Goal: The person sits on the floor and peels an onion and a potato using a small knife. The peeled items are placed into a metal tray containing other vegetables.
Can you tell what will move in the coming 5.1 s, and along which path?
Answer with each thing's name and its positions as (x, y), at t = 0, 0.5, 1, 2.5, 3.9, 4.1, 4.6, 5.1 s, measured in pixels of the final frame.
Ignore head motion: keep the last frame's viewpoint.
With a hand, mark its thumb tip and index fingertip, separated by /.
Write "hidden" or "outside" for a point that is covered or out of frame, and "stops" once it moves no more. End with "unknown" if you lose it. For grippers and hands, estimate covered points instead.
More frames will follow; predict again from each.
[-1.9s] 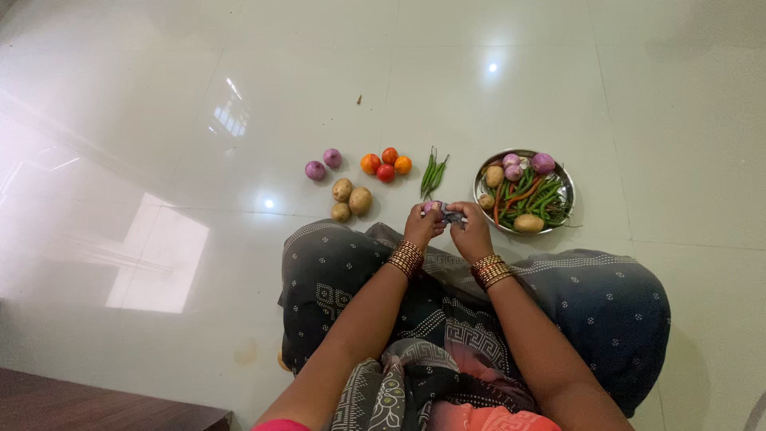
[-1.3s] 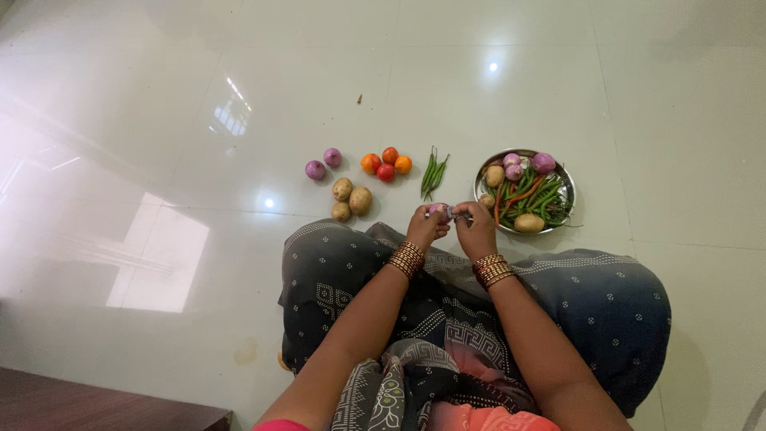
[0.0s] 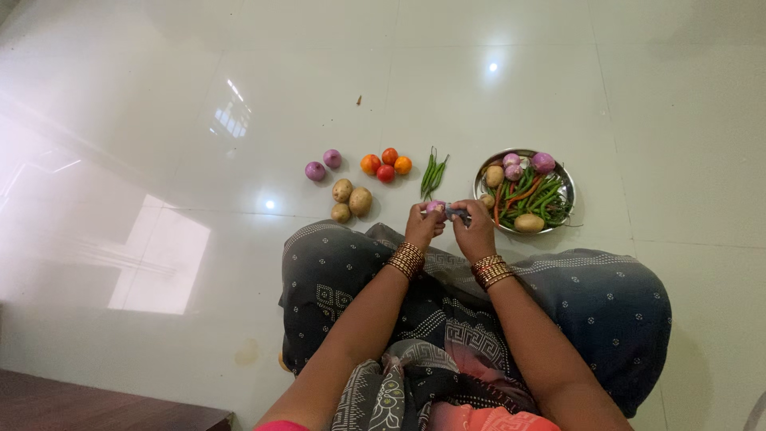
left hand: (438, 207)/(432, 205) (444, 210)/(440, 203) (452, 218)/(447, 206) (449, 210)/(437, 201) (444, 208)/(432, 202) (449, 211)/(440, 205) (442, 206)/(431, 203) (453, 215)/(443, 210)

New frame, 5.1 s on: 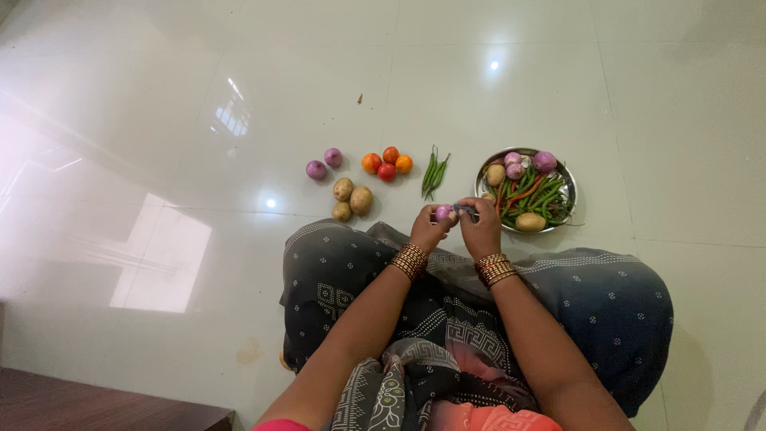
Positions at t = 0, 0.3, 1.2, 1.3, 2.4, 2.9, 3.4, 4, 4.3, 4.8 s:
left hand: (454, 215)/(444, 210) (445, 207)/(437, 204) (456, 216)/(448, 211) (453, 214)/(444, 210) (448, 208)/(441, 207) (444, 206)/(438, 206) (450, 209)/(445, 209) (452, 213)/(445, 210) (439, 203)/(429, 201) (446, 209)/(439, 204)

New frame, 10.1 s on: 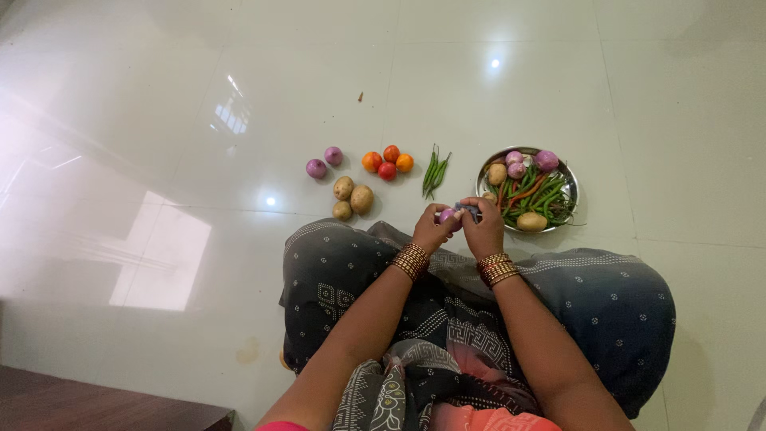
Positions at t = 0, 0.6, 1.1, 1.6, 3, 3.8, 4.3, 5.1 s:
left hand: (460, 214)/(449, 212) (457, 213)/(449, 209) (448, 206)/(440, 205) stops

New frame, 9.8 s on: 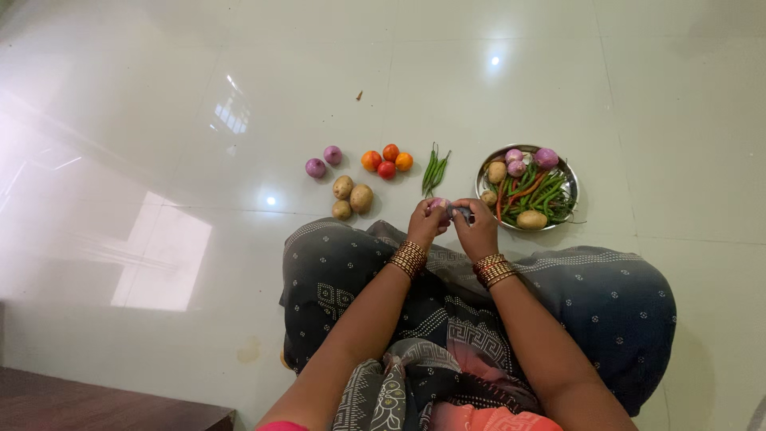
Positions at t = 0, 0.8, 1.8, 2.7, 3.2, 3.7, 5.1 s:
left hand: (442, 203)/(441, 201) (444, 209)/(446, 202) (446, 211)/(444, 202) (445, 205)/(436, 198) (453, 212)/(445, 200) stops

